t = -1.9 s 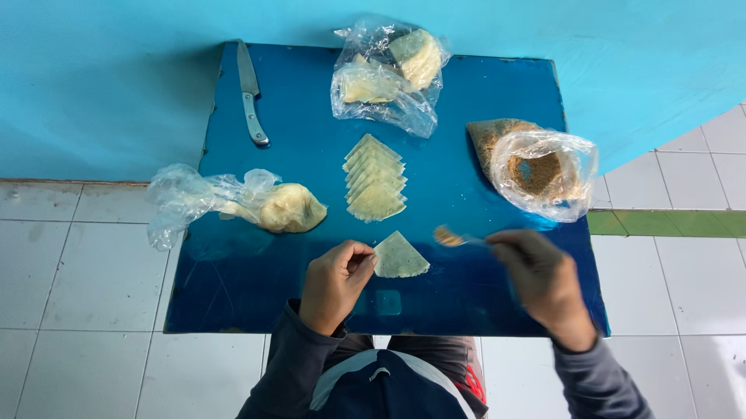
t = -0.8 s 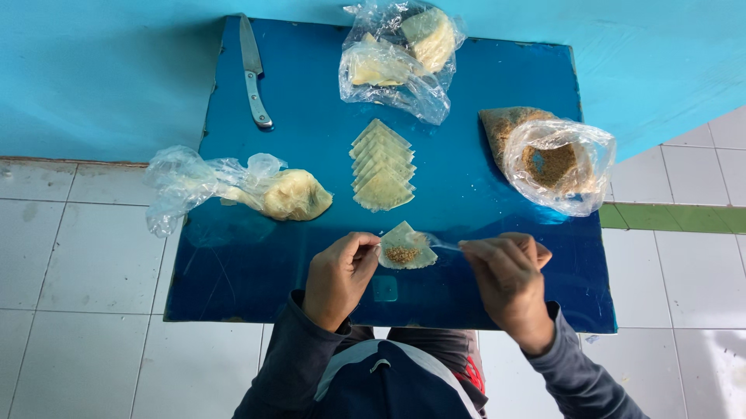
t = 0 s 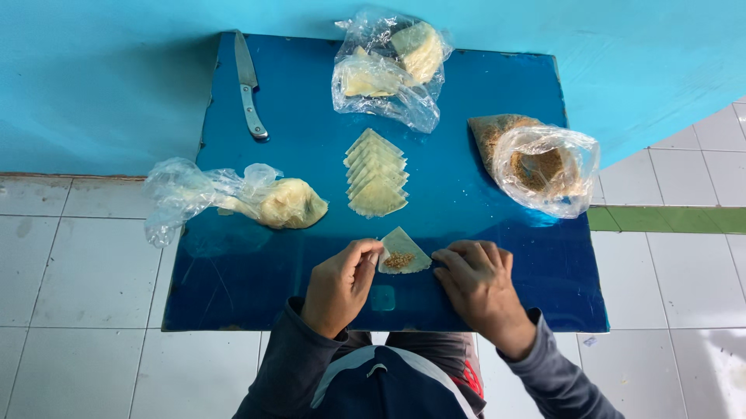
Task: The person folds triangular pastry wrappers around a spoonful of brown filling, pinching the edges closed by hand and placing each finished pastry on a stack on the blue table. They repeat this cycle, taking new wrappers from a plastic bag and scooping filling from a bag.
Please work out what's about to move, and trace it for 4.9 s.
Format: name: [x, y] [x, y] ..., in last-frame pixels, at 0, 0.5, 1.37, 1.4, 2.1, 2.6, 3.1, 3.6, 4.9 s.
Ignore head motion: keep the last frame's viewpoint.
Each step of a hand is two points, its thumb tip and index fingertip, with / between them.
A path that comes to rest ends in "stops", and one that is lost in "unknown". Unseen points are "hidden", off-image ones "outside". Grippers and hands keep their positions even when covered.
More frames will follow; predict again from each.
triangular pastry wrapper: [402, 254] [399, 253] [395, 245] [396, 244] [396, 240] [394, 239] [398, 244] [394, 235] [390, 217]
left hand: [374, 258]/[377, 245] [387, 265]/[389, 249] [392, 274]/[390, 259] [393, 273]/[390, 259] [391, 256]/[390, 247] [389, 247]/[383, 235] [386, 256]/[386, 249] [395, 249]/[385, 240] [383, 222]/[384, 211]
right hand: [441, 274]/[440, 256] [421, 268]/[419, 259] [409, 277]/[397, 258] [409, 275]/[397, 257] [401, 252]/[401, 246] [395, 259]/[395, 250] [394, 260]/[398, 242] [403, 254]/[398, 244] [382, 246]/[395, 200]

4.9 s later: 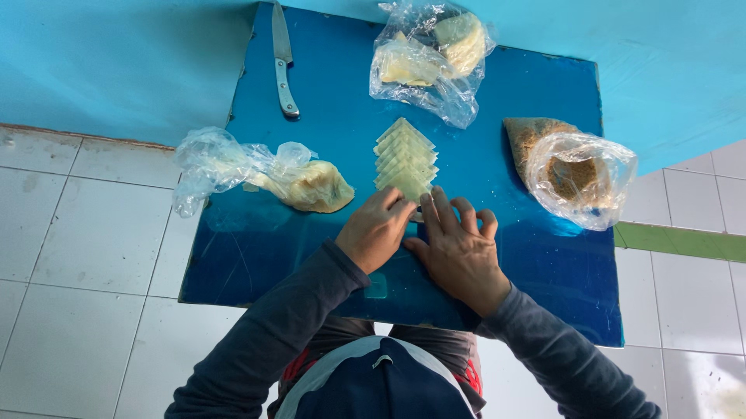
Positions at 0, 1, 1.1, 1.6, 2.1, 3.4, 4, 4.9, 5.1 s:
clear plastic spoon: hidden hidden hidden hidden hidden hidden [605, 197] [580, 198] [574, 200]
triangular pastry wrapper: [417, 214] [731, 348] [662, 361] hidden hidden hidden hidden hidden hidden
triangular pastry wrapper: [406, 185] [406, 185] [406, 185] [406, 185] [406, 185] [481, 191] [426, 236] [411, 245] [412, 245]
left hand: [409, 218]/[412, 207] [396, 200]/[387, 185] [390, 195]/[377, 183] [390, 200]/[377, 193] [386, 194]/[386, 188] [408, 216]/[413, 203] [413, 242]/[411, 220] [395, 244]/[394, 236] [394, 244]/[393, 237]
right hand: [406, 242]/[426, 197] [700, 347]/[714, 350] [657, 352]/[658, 349] [548, 279]/[547, 269] unknown

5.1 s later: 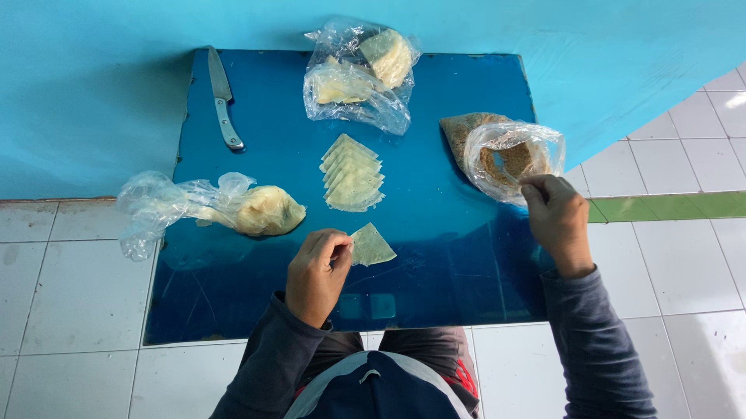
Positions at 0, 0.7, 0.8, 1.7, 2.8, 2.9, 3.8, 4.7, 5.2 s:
clear plastic spoon: [515, 178] [443, 223] [409, 238] [387, 244] hidden hidden hidden hidden hidden
triangular pastry wrapper: [371, 247] [369, 244] [369, 243] [369, 242] [369, 242] [370, 242] [365, 239] [363, 231] [363, 232]
left hand: [348, 248]/[345, 240] [345, 245]/[342, 238] [345, 244]/[341, 236] [346, 244]/[342, 234] [348, 245]/[349, 231] [349, 246]/[351, 232] [357, 246]/[354, 235] [361, 253]/[360, 238] [357, 243]/[353, 236]
right hand: [527, 185]/[527, 179] [481, 238]/[475, 230] [444, 245]/[439, 238] [424, 255]/[406, 240] [434, 248]/[429, 230] [405, 257]/[398, 241] [376, 249]/[374, 239] [375, 253]/[365, 238] [368, 240]/[366, 231]

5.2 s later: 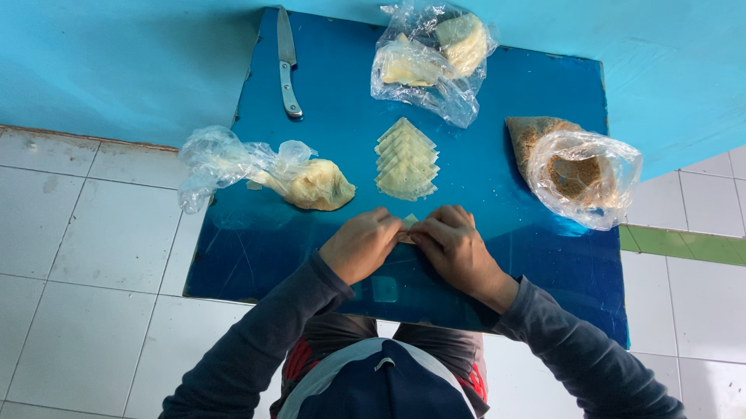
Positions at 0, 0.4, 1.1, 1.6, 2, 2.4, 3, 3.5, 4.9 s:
triangular pastry wrapper: [408, 228] [406, 226] [406, 226] [406, 225] [411, 223] [407, 219] [409, 209] [522, 246] hidden
left hand: [400, 238]/[396, 230] [403, 229]/[396, 220] [402, 233]/[392, 226] [402, 230]/[396, 223] [402, 224]/[395, 218] [401, 229]/[399, 218] [400, 218]/[396, 204] [413, 237]/[414, 208] [380, 205]/[374, 198]
right hand: [414, 239]/[413, 229] [410, 247]/[409, 234] [413, 238]/[416, 232] [414, 238]/[414, 229] [413, 235]/[415, 223] [421, 233]/[414, 210] [413, 226]/[413, 199] [538, 267]/[542, 256] [531, 279]/[527, 258]

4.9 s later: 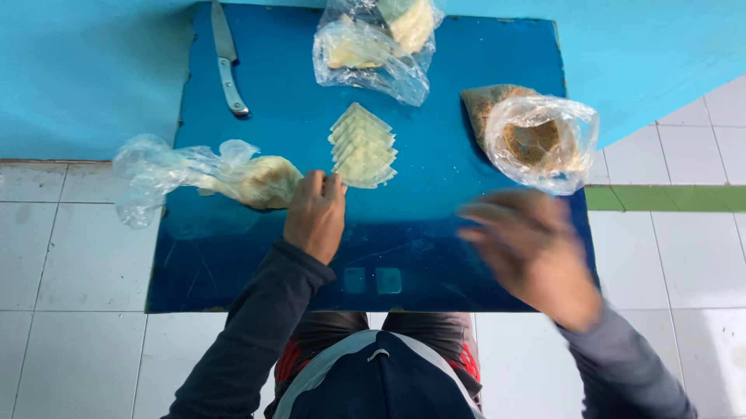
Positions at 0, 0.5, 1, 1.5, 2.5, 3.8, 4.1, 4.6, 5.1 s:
clear plastic spoon: hidden hidden hidden hidden [537, 158] [403, 206] [406, 205] stops
triangular pastry wrapper: [365, 170] [362, 157] [404, 127] [391, 205] [390, 211] stops
left hand: [341, 191]/[335, 184] [340, 188]/[335, 174] [362, 195]/[347, 172] [373, 207]/[371, 186] [369, 213]/[366, 203] [362, 211]/[359, 204] stops
right hand: [493, 247]/[486, 227] [358, 179]/[357, 171] [412, 114]/[406, 117] [413, 201]/[414, 187] [550, 163]/[551, 161] [422, 210]/[421, 203] [428, 210]/[424, 202] [429, 210]/[425, 203] [434, 210]/[432, 203]

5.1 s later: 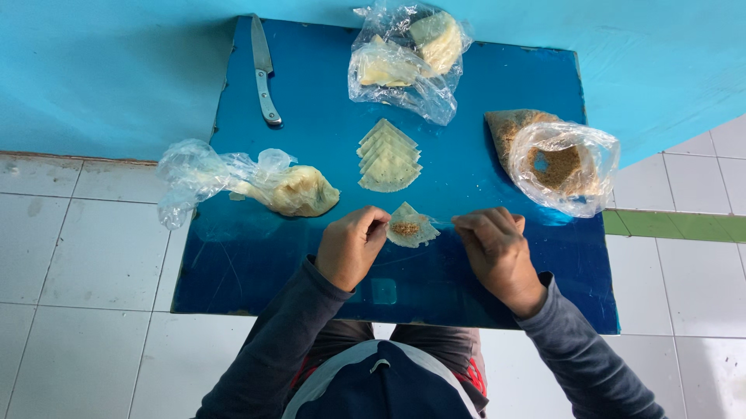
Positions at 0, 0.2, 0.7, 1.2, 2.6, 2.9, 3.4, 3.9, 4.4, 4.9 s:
clear plastic spoon: [437, 222] [482, 209] [562, 174] hidden hidden hidden hidden hidden hidden hidden
triangular pastry wrapper: [409, 227] [410, 227] [414, 227] [412, 228] [406, 217] [407, 217] [405, 216] [406, 217] [403, 214] [399, 213]
left hand: [386, 226]/[386, 219] [387, 227]/[386, 219] [397, 227]/[397, 215] [399, 233]/[401, 219] [407, 244]/[402, 227] [404, 235]/[402, 224] [400, 231]/[401, 219] [404, 216]/[395, 206] [401, 233]/[395, 221] [403, 219]/[392, 212]
right hand: [459, 229]/[458, 222] [516, 225]/[516, 218] [545, 197]/[552, 178] [438, 235]/[434, 226] [419, 243]/[410, 227] [418, 251]/[411, 230] [416, 233]/[413, 221] [413, 216]/[413, 207] [409, 225]/[409, 218] [409, 224]/[414, 218]

